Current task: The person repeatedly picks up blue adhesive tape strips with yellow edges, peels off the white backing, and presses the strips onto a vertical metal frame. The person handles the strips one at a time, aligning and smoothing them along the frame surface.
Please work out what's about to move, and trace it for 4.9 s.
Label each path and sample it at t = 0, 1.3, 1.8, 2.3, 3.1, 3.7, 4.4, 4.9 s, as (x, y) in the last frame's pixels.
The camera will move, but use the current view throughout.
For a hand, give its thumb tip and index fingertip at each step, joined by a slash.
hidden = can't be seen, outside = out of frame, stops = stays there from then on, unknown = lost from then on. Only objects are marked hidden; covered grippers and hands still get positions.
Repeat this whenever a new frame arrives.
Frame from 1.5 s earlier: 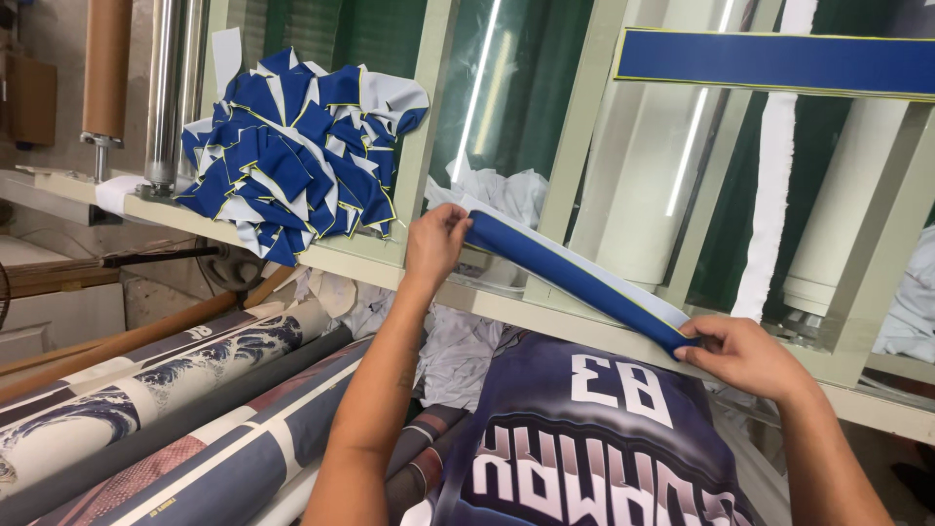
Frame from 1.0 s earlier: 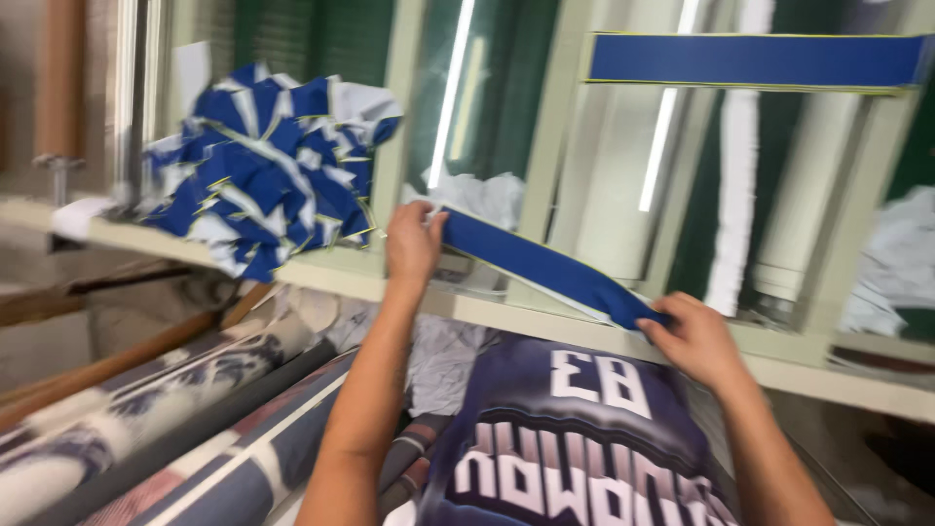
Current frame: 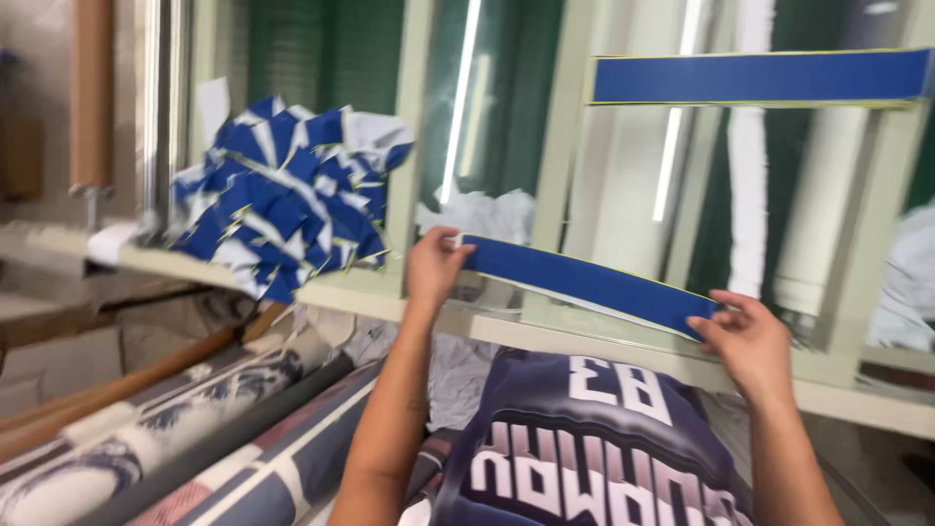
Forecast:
blue strip with yellow edges: (587, 283) (579, 282) (577, 282) (645, 232) (771, 83) stops
left hand: (470, 249)/(454, 235) (455, 248)/(443, 236) (462, 245)/(447, 238) (490, 202)/(483, 203) (597, 81)/(585, 90) (600, 83)/(586, 90) (630, 129)/(607, 61) (364, 240)/(354, 248)
right hand: (694, 321)/(712, 294) (699, 316)/(720, 298) (691, 317)/(701, 314) (802, 258)/(810, 258) (912, 96)/(921, 93) (910, 95)/(922, 93) unknown

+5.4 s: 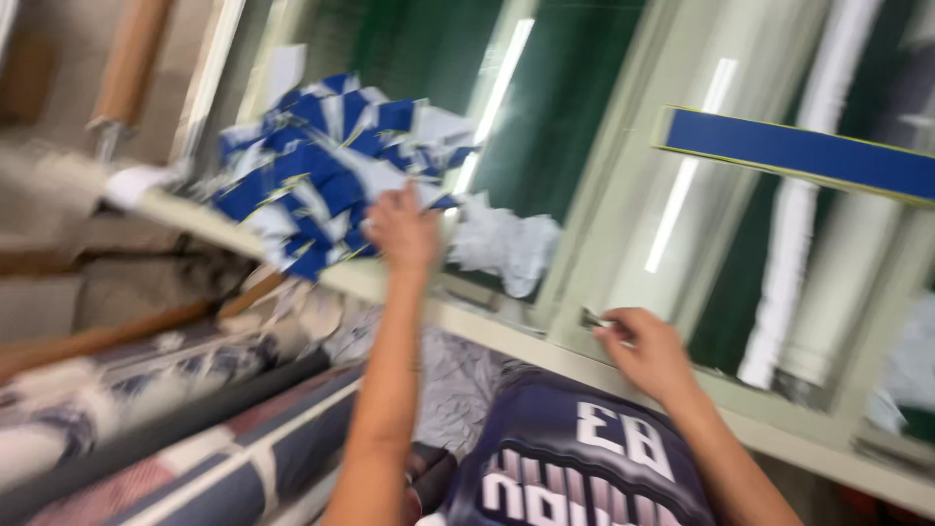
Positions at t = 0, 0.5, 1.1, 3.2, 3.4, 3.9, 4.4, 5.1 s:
blue strip with yellow edges: hidden hidden hidden (473, 252) (499, 224) (503, 242) (490, 236) (487, 217)
blue strip with yellow edges: hidden hidden hidden hidden (455, 249) (476, 266) (429, 277) (403, 238)
left hand: (433, 220)/(408, 194) (391, 215)/(371, 197) (361, 207)/(352, 205) (509, 277)/(504, 272) (596, 318)/(600, 313) (651, 335)/(654, 346) (313, 218)/(328, 209) (437, 246)/(430, 238)
right hand: (601, 331)/(608, 316) (616, 349)/(621, 337) (683, 365)/(683, 356) outside (747, 329)/(743, 289) (629, 344)/(615, 299) (604, 320)/(613, 288) (495, 236)/(493, 218)

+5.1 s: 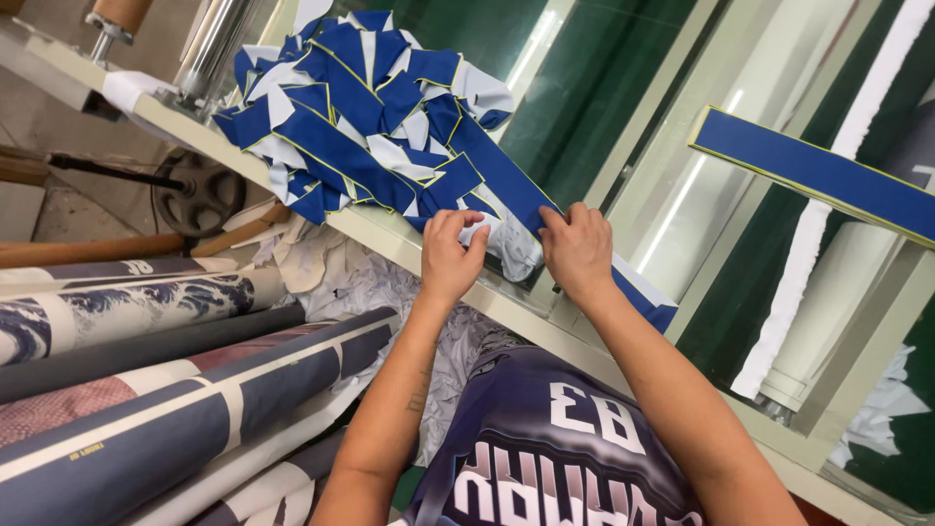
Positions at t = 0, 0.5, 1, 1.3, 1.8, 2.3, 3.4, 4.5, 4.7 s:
blue strip with yellow edges: (538, 212) (527, 211) (619, 285) (650, 340) (641, 342) (651, 345) (653, 341) (803, 193) (793, 191)
blue strip with yellow edges: (438, 213) (420, 218) (436, 228) stops
left hand: (484, 229)/(478, 219) (454, 252)/(453, 245) (470, 237)/(471, 232) (545, 256)/(540, 246) (535, 246)/(531, 231) (579, 256)/(568, 255) (551, 247)/(540, 245) (670, 136)/(659, 124) (670, 132)/(659, 122)
right hand: (541, 232)/(544, 214) (538, 226)/(523, 220) (725, 378)/(725, 364) (729, 431)/(736, 426) (731, 434)/(750, 429) (732, 431)/(751, 425) (753, 432)/(767, 438) outside (928, 243)/outside

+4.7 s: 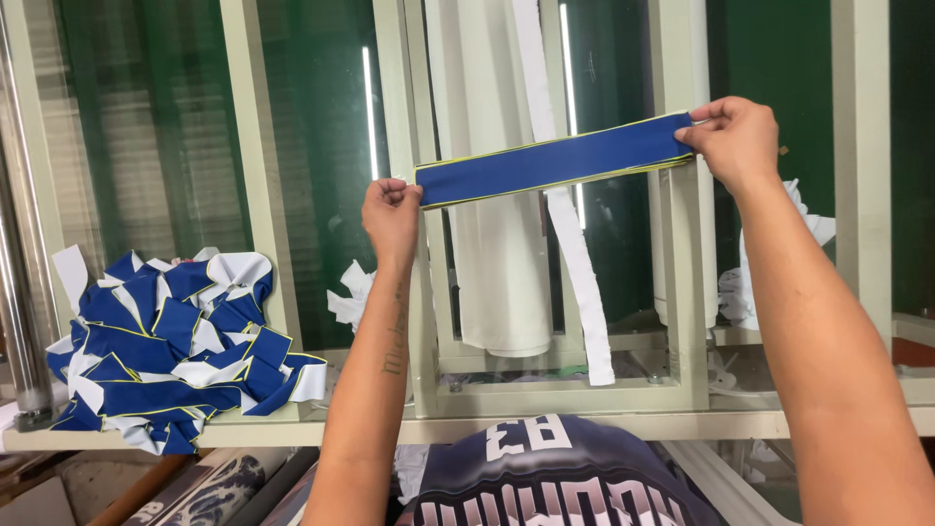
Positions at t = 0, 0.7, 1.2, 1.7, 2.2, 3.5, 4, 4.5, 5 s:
blue strip with yellow edges: (554, 161) (563, 160) (559, 164) (574, 129) stops
blue strip with yellow edges: (272, 400) (272, 400) (272, 400) (272, 400) (281, 387) (525, 347) (557, 357) (569, 391) (567, 379)
blue strip with yellow edges: hidden hidden hidden hidden hidden (509, 321) (541, 321) (562, 326) (567, 339)
left hand: (417, 188)/(404, 186) (420, 183)/(404, 183) (476, 207)/(443, 161) (363, 341)/(342, 332) (297, 388)/(288, 383) (279, 371)/(266, 368) (455, 391)/(450, 380) (455, 396)/(462, 386) (461, 334)/(468, 330)
right hand: (682, 138)/(695, 122) (684, 130)/(696, 116) (627, 165)/(667, 105) (577, 286)/(588, 279) (405, 394)/(407, 382) (638, 349)/(641, 346) (683, 361)/(681, 342) (684, 363)/(675, 343) (678, 388)/(679, 377)

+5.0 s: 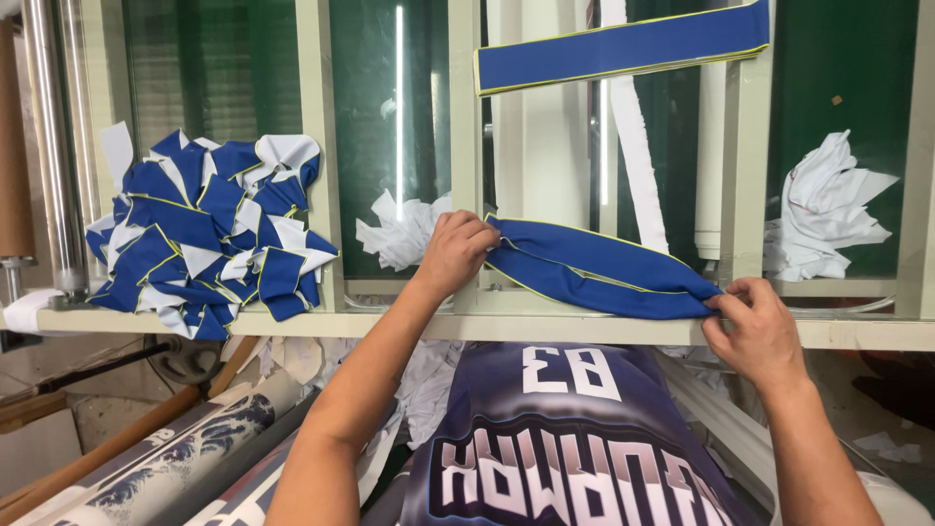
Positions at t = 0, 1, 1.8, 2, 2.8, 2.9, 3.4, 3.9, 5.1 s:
blue strip with yellow edges: (599, 294) (566, 316) (596, 263) (595, 255) (595, 252) (577, 251) (523, 270) (527, 274) (625, 54)
blue strip with yellow edges: (602, 254) (552, 255) (581, 241) (591, 274) (590, 276) (578, 276) hidden hidden hidden
left hand: (490, 247)/(498, 242) (556, 393)/(571, 379) (472, 248)/(465, 242) (469, 238)/(459, 232) (457, 246)/(446, 247) (438, 254)/(426, 252) (417, 264)/(385, 250) (414, 267)/(393, 251) (475, 72)/(458, 59)
right hand: (710, 317)/(713, 305) (602, 343)/(577, 298) (715, 295)/(720, 272) (704, 283)/(717, 267) (724, 279)/(726, 280) (715, 283)/(718, 282) (643, 279)/(652, 278) (651, 281)/(658, 278) (768, 41)/(775, 40)

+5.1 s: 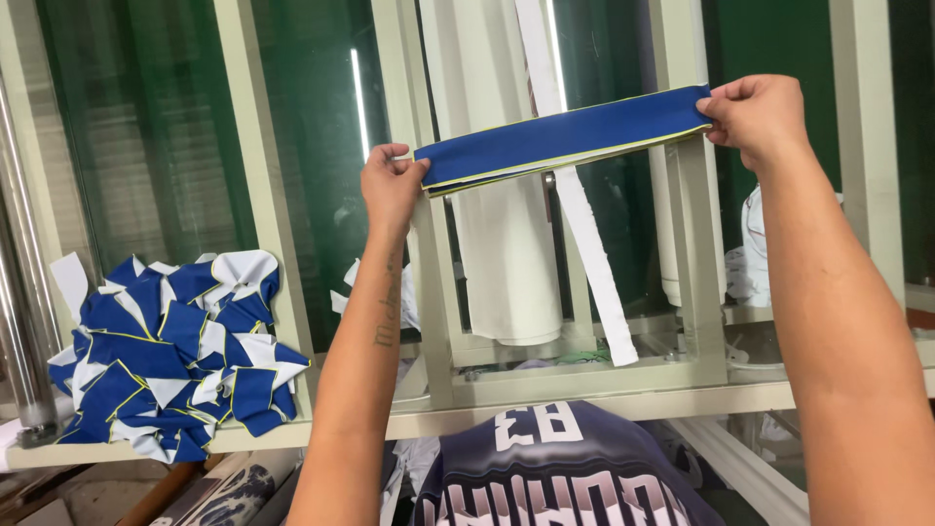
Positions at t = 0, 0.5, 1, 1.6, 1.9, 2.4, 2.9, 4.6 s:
blue strip with yellow edges: (564, 136) (574, 127) (573, 127) (569, 125) (563, 130) (556, 128) (563, 131) (486, 154)
left hand: (423, 161)/(405, 149) (426, 158)/(407, 145) (430, 162)/(411, 152) (429, 160)/(408, 149) (453, 175)/(444, 161) (462, 181)/(456, 161) (501, 180)/(477, 129) (342, 291)/(316, 283)
right hand: (701, 103)/(708, 101) (719, 101)/(724, 84) (716, 98)/(721, 86) (709, 102)/(728, 81) (612, 165)/(619, 136) (610, 158)/(626, 117) (636, 119)/(674, 64) unknown

